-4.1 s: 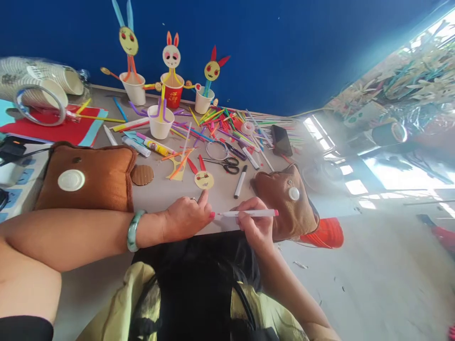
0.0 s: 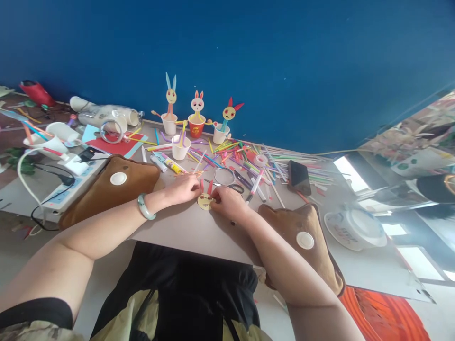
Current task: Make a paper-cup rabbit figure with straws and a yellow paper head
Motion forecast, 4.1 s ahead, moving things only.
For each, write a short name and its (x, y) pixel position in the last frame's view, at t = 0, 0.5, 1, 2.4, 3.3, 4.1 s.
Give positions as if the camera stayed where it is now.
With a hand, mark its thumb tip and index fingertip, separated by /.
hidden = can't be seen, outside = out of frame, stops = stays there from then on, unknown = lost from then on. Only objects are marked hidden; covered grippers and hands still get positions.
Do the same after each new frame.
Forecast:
yellow paper rabbit head with red ears: (205, 201) (209, 196) (210, 195) (205, 196) (206, 183) (207, 181)
right hand: (215, 203)/(213, 199) (213, 200)/(216, 190) (212, 198)/(214, 186) (209, 199)/(210, 181) (213, 186)/(214, 186) (213, 184)/(216, 183)

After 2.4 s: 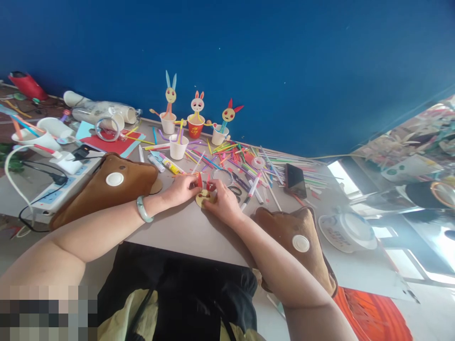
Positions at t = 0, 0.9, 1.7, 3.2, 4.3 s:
yellow paper rabbit head with red ears: (203, 197) (205, 184) stops
left hand: (201, 187)/(198, 190) (201, 179)/(198, 179) stops
right hand: (207, 201)/(208, 183) (211, 187)/(212, 187) stops

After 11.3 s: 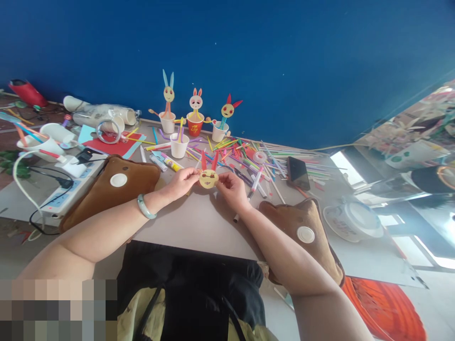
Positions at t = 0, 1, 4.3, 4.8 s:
yellow paper rabbit head with red ears: (208, 178) (208, 183) (208, 190) (208, 190)
left hand: (201, 175)/(201, 180) (199, 178)/(199, 181) (205, 208)/(201, 209) (205, 209)/(201, 209)
right hand: (216, 182)/(217, 180) (216, 185)/(216, 179) (221, 189)/(219, 185) (217, 192)/(213, 183)

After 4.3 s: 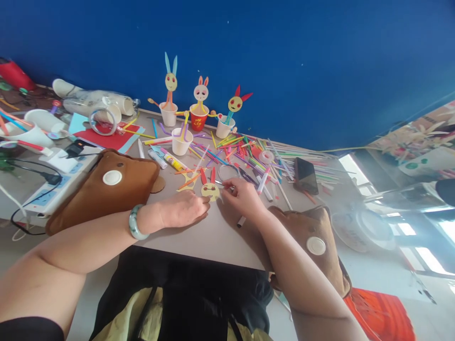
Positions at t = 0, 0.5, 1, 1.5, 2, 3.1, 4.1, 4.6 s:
yellow paper rabbit head with red ears: (210, 191) (210, 191) (211, 190) (217, 183) (220, 178) (223, 172) (89, 226) (108, 225)
left hand: (206, 211)/(202, 211) (207, 211)/(202, 211) (207, 212)/(203, 212) (200, 181)/(196, 188) (202, 181)/(199, 186) (220, 188)/(214, 183) (73, 245)/(80, 242) (95, 237)/(98, 241)
right hand: (224, 190)/(222, 186) (220, 194)/(216, 183) (220, 192)/(218, 179) (224, 184)/(223, 175) (228, 178)/(230, 177) (229, 180)/(233, 181) (182, 187)/(184, 187) (83, 142)/(90, 142)

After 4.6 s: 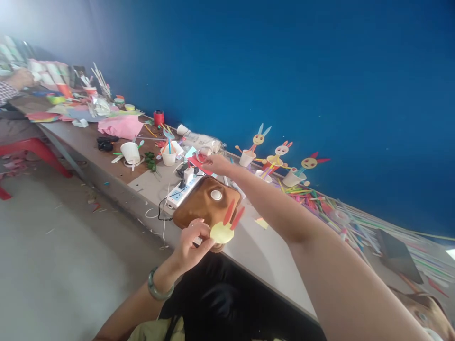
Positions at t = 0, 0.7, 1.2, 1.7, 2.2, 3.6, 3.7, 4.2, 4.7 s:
yellow paper rabbit head with red ears: (222, 232) (216, 241) (213, 200) (237, 198) (256, 210) (226, 196) (226, 196) (228, 197) (233, 200)
black hot glue gun: (195, 166) (199, 164) (261, 170) (285, 210) (300, 213) (253, 237) stops
left hand: (214, 238)/(211, 242) (209, 246)/(204, 247) (208, 207)/(197, 211) (241, 208)/(235, 201) (256, 214)/(249, 213) (226, 203)/(221, 207) (227, 204)/(222, 207) (229, 206)/(225, 206) (231, 207)/(230, 211)
right hand: (202, 167)/(204, 167) (189, 163)/(195, 161) (261, 183)/(257, 176) (259, 215)/(264, 214) (270, 214)/(275, 216) (246, 248)/(248, 239) (246, 247)/(249, 239) (247, 245)/(251, 242) (243, 249)/(247, 241)

